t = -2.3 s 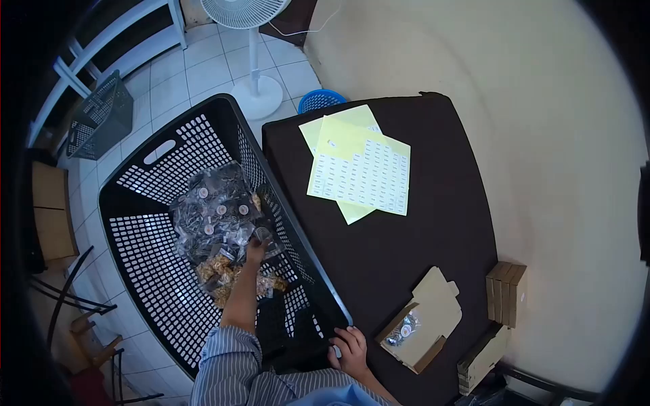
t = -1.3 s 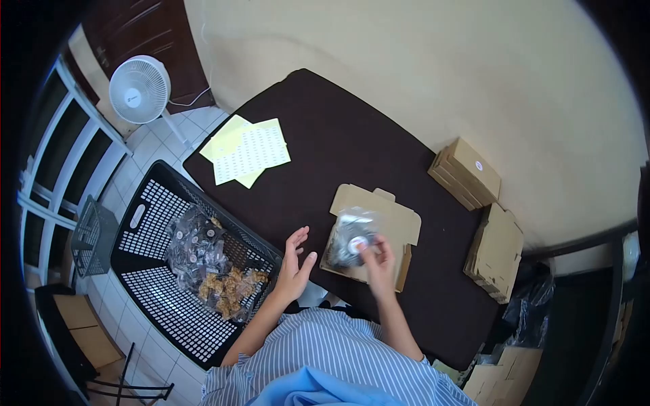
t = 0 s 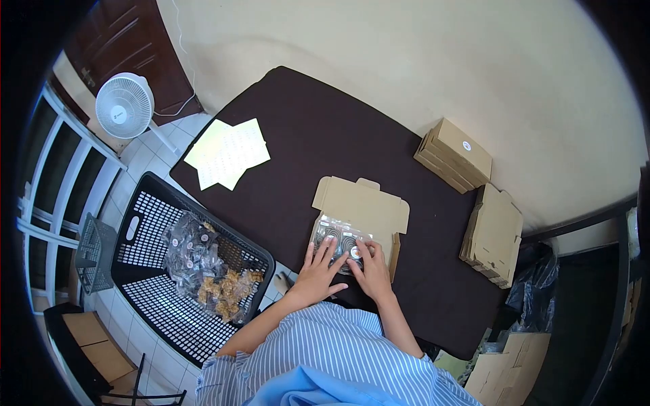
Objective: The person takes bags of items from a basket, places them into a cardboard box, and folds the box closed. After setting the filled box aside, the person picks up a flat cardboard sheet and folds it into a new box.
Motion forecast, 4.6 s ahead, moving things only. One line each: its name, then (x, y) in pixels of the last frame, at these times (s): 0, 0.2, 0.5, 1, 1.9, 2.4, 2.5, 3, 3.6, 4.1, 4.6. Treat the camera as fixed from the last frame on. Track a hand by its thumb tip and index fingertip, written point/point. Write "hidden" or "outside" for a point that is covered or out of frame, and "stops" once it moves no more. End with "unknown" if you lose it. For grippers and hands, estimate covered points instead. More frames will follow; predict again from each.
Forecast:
clear bag of dark coils: hidden hidden hidden hidden (186, 245) (186, 239) (196, 234) (391, 245) (386, 254) stops
right hand: (350, 262)/(359, 242) (351, 261)/(360, 242) (347, 264)/(358, 243) (273, 278)/(268, 264) (257, 281)/(250, 274) (251, 273)/(246, 258) (248, 265)/(248, 242) (386, 247)/(408, 230) (368, 271)/(379, 250) (360, 238)/(359, 224) (374, 226)/(376, 217)

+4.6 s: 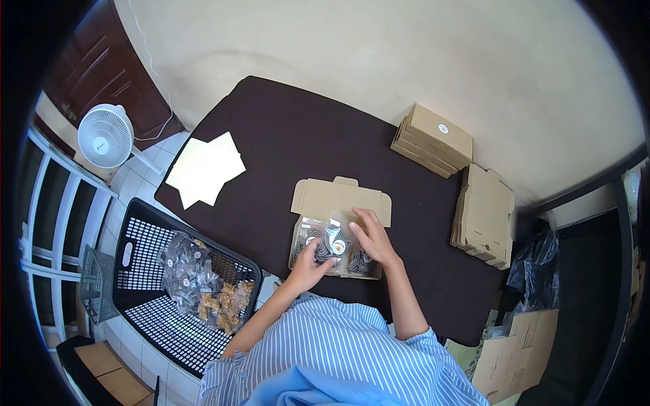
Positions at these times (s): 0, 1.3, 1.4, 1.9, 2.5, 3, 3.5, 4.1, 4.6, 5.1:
left hand: (337, 262)/(326, 239) (335, 263)/(324, 235) (329, 258)/(316, 229) (325, 264)/(319, 235) (346, 267)/(350, 241) (346, 270)/(348, 242) unknown
right hand: (353, 224)/(354, 214) (352, 236)/(359, 222) (355, 234)/(362, 218) (332, 263)/(333, 242) (356, 255)/(368, 237) (353, 258)/(362, 238) (350, 255)/(361, 235) (382, 240)/(386, 231) (384, 237)/(385, 233) (382, 238)/(383, 236)

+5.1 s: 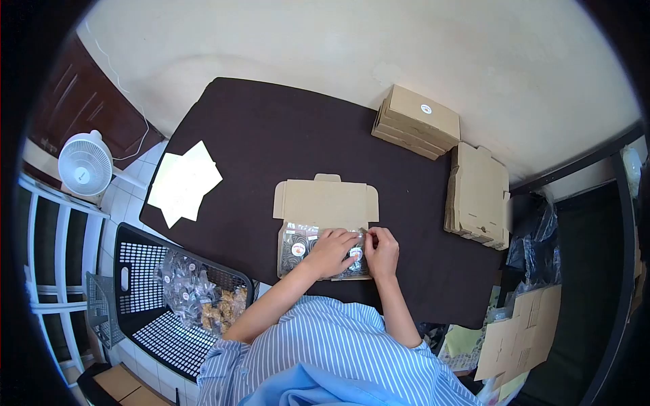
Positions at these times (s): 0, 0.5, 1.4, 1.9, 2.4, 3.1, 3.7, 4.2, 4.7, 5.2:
clear bag of dark coils: (298, 249) (298, 249) (298, 249) (298, 249) (298, 249) (298, 249) (298, 249) (289, 254) (281, 259) (287, 262)
left hand: (354, 260)/(359, 238) (310, 233)/(308, 214) (313, 251)/(310, 231) (320, 244)/(316, 229) (340, 252)/(351, 236) (300, 230)/(293, 210) (296, 242)/(296, 230) (287, 243)/(283, 224) (286, 244)/(286, 223) (284, 230)/(279, 217)
right hand: (371, 234)/(371, 231) (369, 237)/(366, 235) (365, 239)/(363, 234) (363, 240)/(362, 233) (366, 237)/(365, 225) (367, 239)/(362, 237) (366, 239)/(362, 236) (312, 239)/(310, 226) (294, 245)/(291, 234) (380, 211)/(382, 204)

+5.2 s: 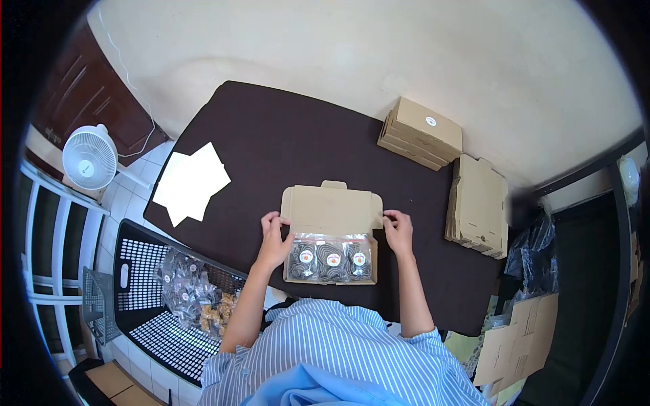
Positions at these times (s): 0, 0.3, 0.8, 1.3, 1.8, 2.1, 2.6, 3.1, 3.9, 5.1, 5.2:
brown cardboard mailer box: (331, 233) (332, 232) (329, 250) (322, 272) (322, 261) (322, 234) (321, 238) stops
left hand: (290, 233)/(286, 221) (293, 236)/(284, 218) (291, 244)/(280, 212) (280, 253)/(279, 247) (276, 248)/(278, 235) (274, 219)/(275, 209) (280, 223)/(279, 210) (282, 240)/(280, 216) unknown
right hand: (385, 219)/(386, 212) (380, 219)/(379, 216) (376, 249)/(376, 245) (369, 276)/(378, 262) (368, 255)/(376, 242) (369, 219)/(372, 212) (369, 230)/(370, 224) (360, 248)/(367, 233) (332, 265)/(339, 239) (329, 258)/(339, 239) (326, 256)/(334, 234)

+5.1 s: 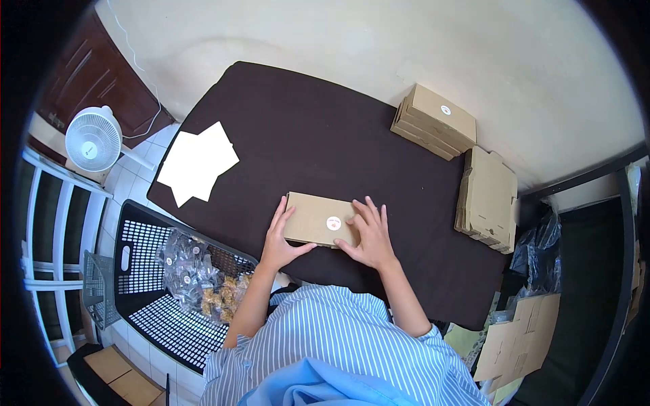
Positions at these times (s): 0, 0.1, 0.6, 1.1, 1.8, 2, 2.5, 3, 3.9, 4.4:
brown cardboard mailer box: (327, 220) (327, 220) (331, 206) stops
left hand: (313, 245)/(295, 206) (313, 245)/(296, 204) (314, 223)/(292, 184) (313, 219)/(292, 185) (314, 220)/(291, 184) (314, 221)/(291, 184) (319, 241)/(320, 230) (313, 246)/(322, 229) (318, 247)/(322, 228) (309, 231)/(311, 216)
right hand: (339, 243)/(350, 223) (336, 240)/(345, 218) (334, 229)/(344, 202) (335, 233)/(342, 199) (345, 240)/(342, 200) (343, 239)/(342, 201) (334, 229)/(337, 197) (334, 230)/(337, 198) (334, 231)/(336, 198) (335, 234)/(331, 203)

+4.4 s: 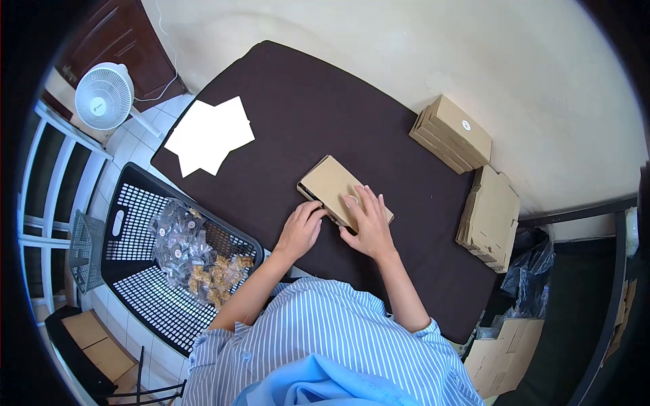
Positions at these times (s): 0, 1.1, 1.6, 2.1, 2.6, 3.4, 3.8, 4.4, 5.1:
left hand: (318, 222)/(322, 207) (314, 228)/(327, 210) (324, 220)/(325, 212) (325, 219)/(323, 212) (325, 218)/(322, 215) (325, 218)/(322, 216) (325, 218)/(323, 216) (325, 218)/(323, 215) (317, 198)/(299, 181)
right hand: (344, 228)/(346, 196) (346, 220)/(351, 191) (341, 223)/(349, 191) (348, 229)/(345, 225) (348, 231)/(343, 226) (348, 231)/(343, 227) (347, 232)/(343, 227) (343, 226)/(342, 221) (339, 220)/(352, 185)

